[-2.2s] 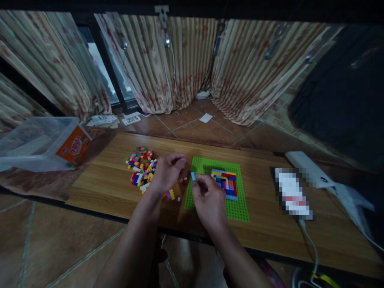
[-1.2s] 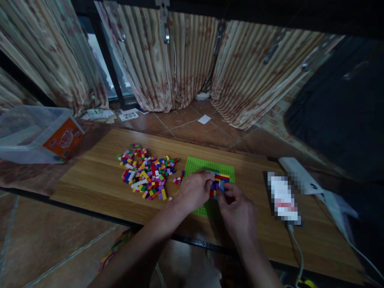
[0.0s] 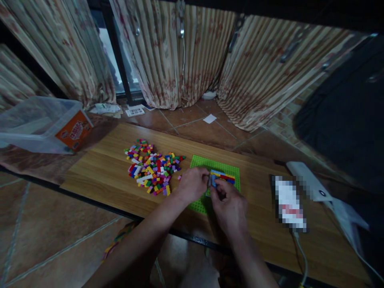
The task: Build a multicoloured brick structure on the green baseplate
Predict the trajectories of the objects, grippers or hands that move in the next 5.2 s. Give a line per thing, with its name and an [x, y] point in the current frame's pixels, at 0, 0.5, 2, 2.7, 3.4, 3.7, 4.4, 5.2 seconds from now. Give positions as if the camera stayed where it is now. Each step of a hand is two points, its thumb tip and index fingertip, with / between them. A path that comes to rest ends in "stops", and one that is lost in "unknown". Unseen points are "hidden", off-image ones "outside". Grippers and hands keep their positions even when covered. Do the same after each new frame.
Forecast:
red brick: hidden hidden hidden hidden [216, 173] [215, 177] [193, 168] [148, 143]
small pale pink brick: hidden hidden hidden hidden hidden [214, 185] [215, 179] [170, 179]
left hand: [206, 178]/[211, 180] [205, 178]/[211, 185] [162, 166]/[167, 162] [169, 168]/[167, 157] [220, 184]/[220, 174] [221, 179]/[219, 172] [196, 168]/[199, 165] [150, 141]/[149, 136]
right hand: [214, 188]/[212, 183] [211, 188]/[209, 179] [213, 188]/[211, 183] [209, 188]/[205, 185] [217, 183]/[215, 182] [221, 183]/[218, 181] [217, 182]/[210, 179] [172, 181]/[167, 179]

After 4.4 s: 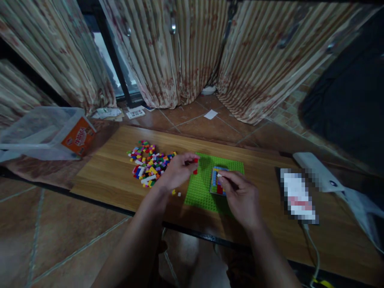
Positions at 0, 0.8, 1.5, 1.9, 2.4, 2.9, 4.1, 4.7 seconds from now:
red brick: [196, 166] [150, 144] [150, 145] [155, 147] [141, 143] [125, 141] [147, 144] [208, 167]
small pale pink brick: [219, 176] [173, 178] hidden hidden hidden hidden hidden hidden
short white brick: hidden hidden hidden hidden hidden hidden [200, 169] [233, 176]
left hand: [199, 166]/[201, 162] [151, 142]/[150, 137] [151, 143]/[151, 139] [158, 144]/[157, 140] [143, 142]/[143, 138] [128, 140]/[128, 136] [151, 141]/[150, 138] [210, 171]/[215, 167]
right hand: [220, 179]/[214, 176] [176, 180]/[170, 179] [174, 192]/[173, 190] [176, 188]/[175, 186] [179, 183]/[175, 183] [148, 187]/[147, 178] [196, 175]/[196, 163] [234, 177]/[232, 174]

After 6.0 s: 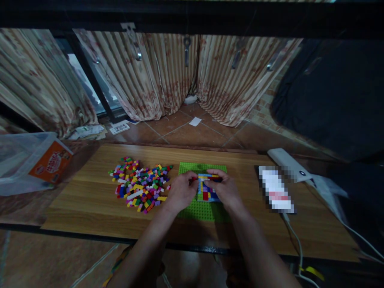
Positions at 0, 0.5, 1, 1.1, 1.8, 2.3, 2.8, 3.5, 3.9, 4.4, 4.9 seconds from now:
red brick: [193, 179] [196, 178] [211, 179] [215, 181] [213, 186] stops
yellow brick: [162, 198] [162, 198] [162, 198] [162, 198] [162, 198] [162, 198] [162, 198] [162, 198] [162, 198] [164, 198] [198, 184]
left hand: [197, 181]/[201, 181] [197, 174]/[199, 172] [204, 176]/[207, 170] [199, 174]/[202, 169] [202, 181]/[205, 174] [201, 182]/[205, 174] [186, 169]/[189, 162] [134, 156]/[137, 155] [122, 160]/[120, 157] [121, 160]/[120, 156] [125, 159]/[123, 156]
right hand: [205, 180]/[207, 171] [224, 171]/[224, 169] [213, 186]/[213, 180] [216, 187]/[217, 182] [208, 189]/[211, 184] [207, 190]/[211, 186] [241, 174]/[238, 181] [178, 206]/[174, 206] [170, 201]/[167, 199] [166, 199]/[164, 199] [199, 187]/[200, 187]

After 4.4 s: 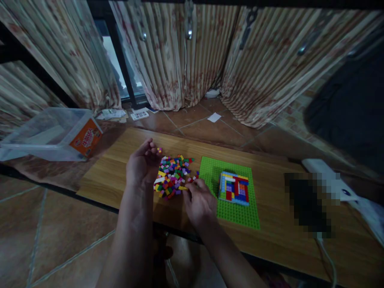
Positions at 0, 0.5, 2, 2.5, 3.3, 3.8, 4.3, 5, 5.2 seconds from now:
yellow brick: [183, 188] [224, 181] [240, 185] stops
left hand: [150, 144]/[150, 140] [153, 143]/[153, 140] [158, 143]/[158, 140] [158, 144]/[158, 140] [159, 144]/[159, 141] [160, 144]/[160, 140] [161, 144]/[161, 140] [162, 144]/[162, 140] [166, 146]/[165, 141]
right hand: [186, 190]/[184, 189] [226, 184]/[226, 185] [243, 190]/[237, 180] [242, 189]/[240, 180] [242, 189]/[239, 181] [242, 188]/[238, 180] [243, 178]/[240, 174] [241, 178]/[236, 173] [240, 178]/[235, 172]

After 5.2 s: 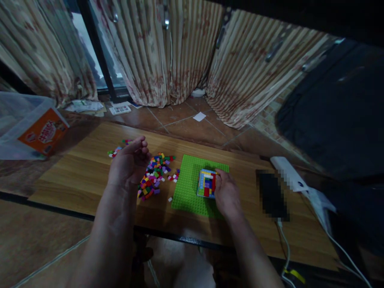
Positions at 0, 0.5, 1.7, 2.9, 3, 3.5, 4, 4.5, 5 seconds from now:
long white brick: hidden [134, 182] [134, 182] hidden hidden hidden [185, 192] [225, 186] [236, 182]
left hand: [143, 144]/[143, 139] [189, 161]/[190, 158] [186, 157]/[191, 155] [132, 183]/[136, 181] [133, 182]/[136, 182] [145, 175]/[142, 177] [188, 193]/[184, 190] [192, 187]/[193, 187] [196, 185]/[197, 185]
right hand: [218, 175]/[214, 170] [227, 172]/[219, 169] [204, 186]/[199, 179] [158, 203]/[152, 200] [158, 203]/[153, 202] [166, 200]/[160, 200] [188, 194]/[182, 192] [231, 191]/[229, 189] [240, 186]/[240, 184]

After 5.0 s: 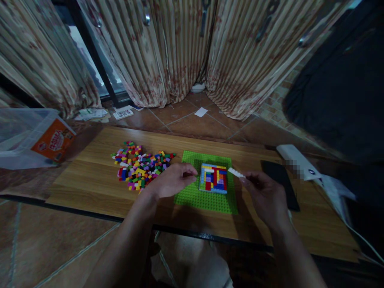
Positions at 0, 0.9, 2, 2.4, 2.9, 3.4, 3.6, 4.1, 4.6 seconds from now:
long white brick: [236, 174] [224, 181] [222, 178] [224, 179] [224, 179] [224, 179] [224, 178] [225, 179] [225, 181]
left hand: [196, 180]/[197, 180] [196, 178]/[198, 180] [196, 179]/[199, 180] [195, 179]/[198, 180] [195, 179]/[197, 180] [195, 180]/[198, 181] [198, 182]/[200, 184] [200, 185]/[199, 187] [201, 189]/[202, 178]
right hand: [241, 177]/[241, 176] [225, 187]/[226, 177] [221, 180]/[223, 184] [224, 181]/[227, 184] [222, 180]/[225, 182] [222, 179]/[225, 182] [223, 180]/[224, 183] [222, 180]/[221, 185] [230, 170]/[222, 184]

